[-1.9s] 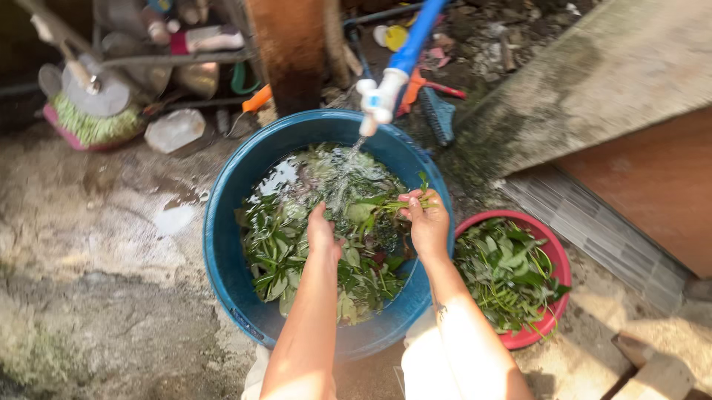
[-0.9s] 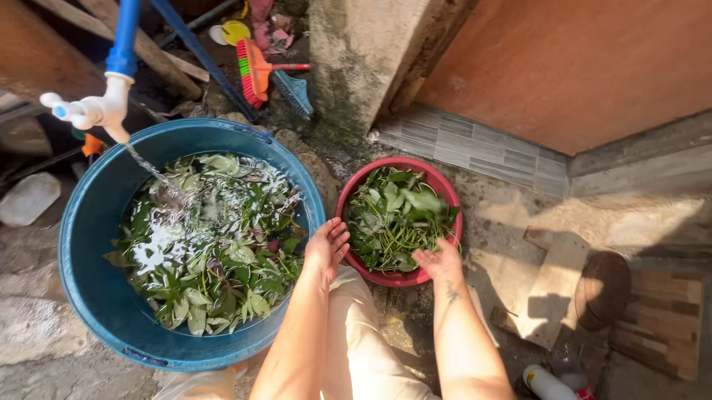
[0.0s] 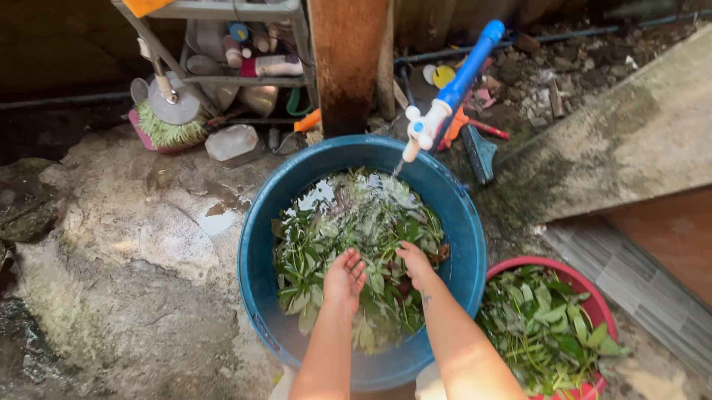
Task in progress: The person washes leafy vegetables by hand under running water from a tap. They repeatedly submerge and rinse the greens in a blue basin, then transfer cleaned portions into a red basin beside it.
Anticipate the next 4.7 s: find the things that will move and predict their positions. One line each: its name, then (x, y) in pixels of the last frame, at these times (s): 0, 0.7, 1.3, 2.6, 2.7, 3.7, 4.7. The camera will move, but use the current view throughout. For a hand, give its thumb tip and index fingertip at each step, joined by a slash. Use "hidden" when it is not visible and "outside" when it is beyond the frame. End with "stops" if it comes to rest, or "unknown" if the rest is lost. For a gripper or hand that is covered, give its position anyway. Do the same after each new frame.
bunch of leafy green sprigs: hidden (368, 192) (358, 199) (332, 202) (329, 204) (322, 202) (351, 197)
left hand: (346, 254)/(353, 251) (356, 217)/(360, 211) (367, 221)/(372, 218) (352, 216)/(356, 213) (353, 215)/(358, 211) (339, 210)/(345, 208) (355, 212)/(362, 210)
right hand: (399, 250)/(403, 242) (376, 220)/(377, 201) (368, 204)/(377, 198) (355, 211)/(353, 214) (356, 213)/(354, 214) (391, 216)/(390, 209) (369, 201)/(371, 195)

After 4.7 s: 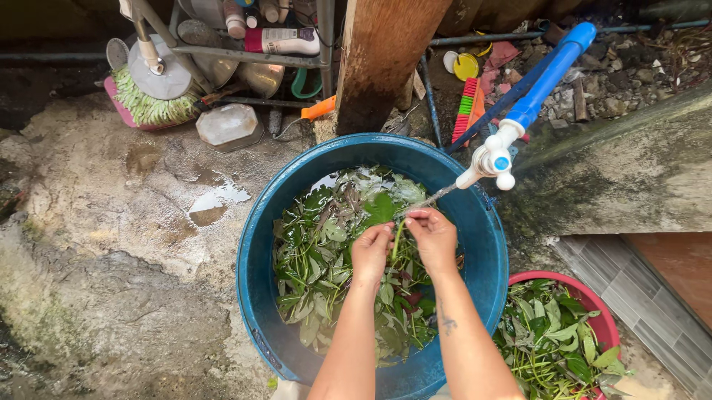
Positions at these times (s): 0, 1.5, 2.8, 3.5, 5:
bunch of leafy green sprigs: (383, 212) (375, 212) (317, 212) (328, 215) (370, 223)
left hand: (387, 229)/(393, 226) (390, 226)/(392, 224) (334, 224)/(340, 219) (347, 228)/(349, 233) (377, 236)/(380, 233)
right hand: (406, 220)/(408, 213) (402, 208)/(395, 212) (375, 223)/(373, 222) (375, 217)/(373, 211) (397, 220)/(392, 214)

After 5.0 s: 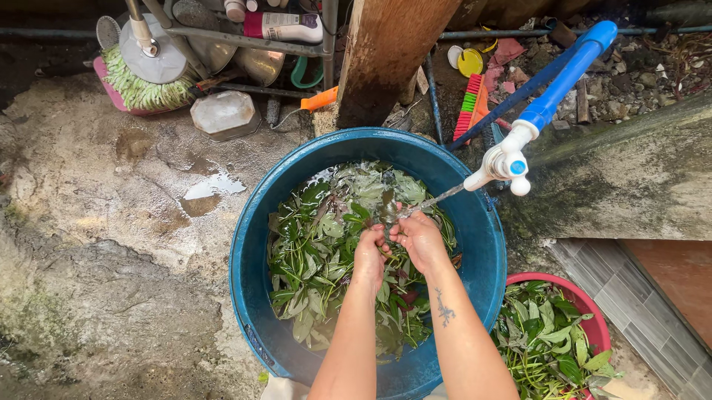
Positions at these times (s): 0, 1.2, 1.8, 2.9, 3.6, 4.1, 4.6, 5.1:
bunch of leafy green sprigs: (373, 219) (299, 231) (286, 233) (376, 210) (376, 204) (383, 204) (396, 209) (399, 211)
left hand: (378, 232)/(381, 229) (309, 229)/(319, 231) (303, 233)/(305, 238) (390, 229)/(388, 226) (385, 222)/(387, 219) (358, 218)/(373, 221) (381, 219)/(389, 229) (397, 222)/(389, 231)
right hand: (400, 217)/(395, 211) (338, 218)/(334, 210) (318, 212)/(320, 209) (397, 238)/(398, 221) (404, 212)/(406, 199) (405, 212)/(405, 213) (400, 211)/(400, 222) (405, 209)/(408, 199)

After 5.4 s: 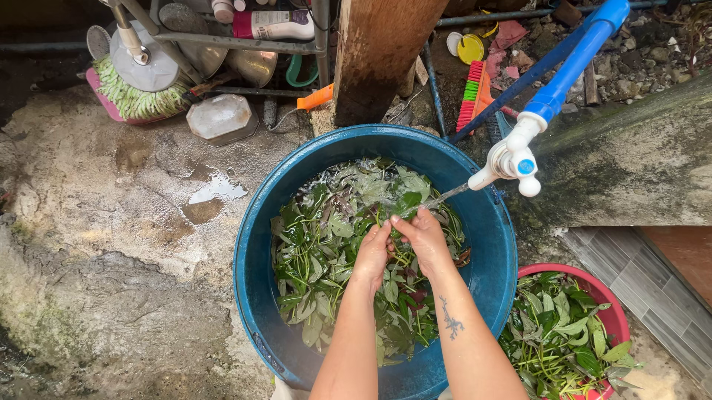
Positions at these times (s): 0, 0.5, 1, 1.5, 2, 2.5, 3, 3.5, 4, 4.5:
bunch of leafy green sprigs: (398, 210) (397, 217) (380, 199) (301, 212) (279, 209) (401, 219) (382, 207) (398, 211) (372, 199) (400, 198)
left hand: (387, 222)/(389, 235) (391, 219)/(403, 223) (375, 214)/(388, 212) (300, 223)/(312, 224) (289, 216)/(306, 228) (388, 214)/(387, 219) (378, 207)/(376, 213) (381, 204)/(382, 219) (351, 203)/(361, 210) (398, 215)/(400, 212)
right hand: (397, 216)/(400, 213) (410, 206)/(404, 213) (393, 228)/(395, 233) (369, 239)/(370, 232) (346, 223)/(347, 218) (419, 223)/(418, 210) (404, 231)/(409, 221) (413, 203)/(407, 213) (407, 206)/(406, 203) (409, 208)/(409, 202)

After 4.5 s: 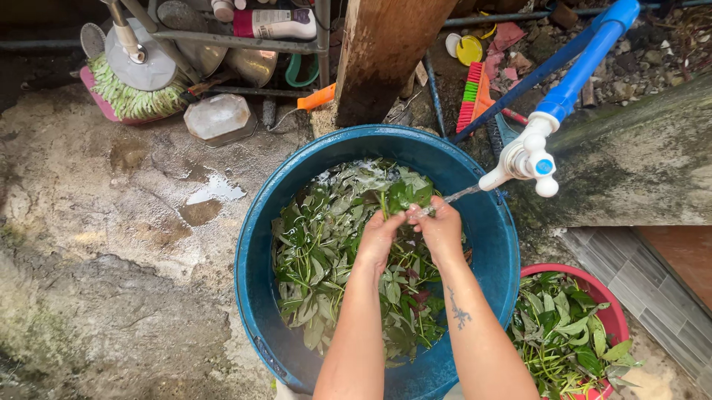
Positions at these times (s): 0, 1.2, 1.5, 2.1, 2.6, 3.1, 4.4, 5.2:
bunch of leafy green sprigs: (403, 199) (355, 188) (361, 197) (376, 224) (388, 215) (387, 225) (383, 215) (333, 213)
left hand: (401, 216)/(402, 213) (348, 201)/(361, 210) (354, 208)/(365, 220) (385, 255)/(380, 248) (396, 236)/(392, 235) (379, 237)/(374, 241) (382, 234)/(384, 232) (335, 221)/(338, 237)
right hand: (412, 208)/(411, 203) (389, 231)/(390, 227) (415, 208)/(412, 216) (426, 246)/(433, 232) (413, 223)/(421, 211) (408, 223)/(417, 209) (399, 227)/(401, 209) (370, 244)/(378, 235)

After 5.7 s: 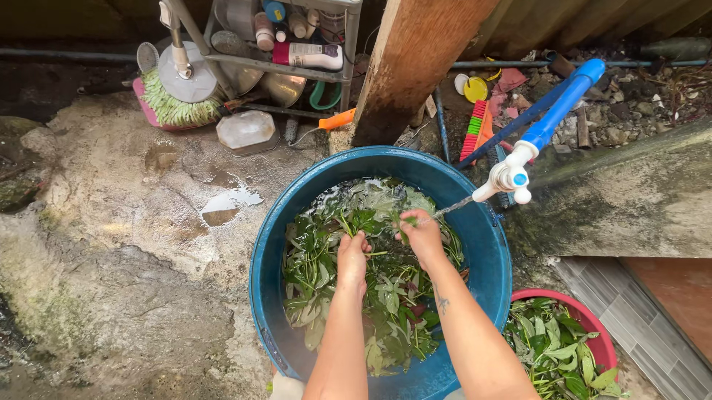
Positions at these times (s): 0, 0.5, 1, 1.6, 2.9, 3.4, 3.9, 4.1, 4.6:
bunch of leafy green sprigs: (356, 226) (371, 221) (400, 216) (320, 213) (325, 214) (333, 212) (356, 224) (363, 225) (395, 229)
left hand: (361, 233)/(361, 241) (369, 232)/(378, 232) (408, 234)/(412, 237) (320, 222)/(328, 226) (330, 220)/(341, 221) (334, 220)/(345, 221) (356, 231)/(365, 235) (359, 231)/(368, 233) (388, 235)/(398, 238)
right hand: (400, 224)/(402, 218) (396, 217)/(400, 218) (410, 222)/(417, 212) (361, 233)/(359, 230) (358, 259)/(357, 254) (374, 249)/(381, 245) (418, 230)/(411, 232) (428, 228)/(425, 229) (428, 234)/(437, 233)

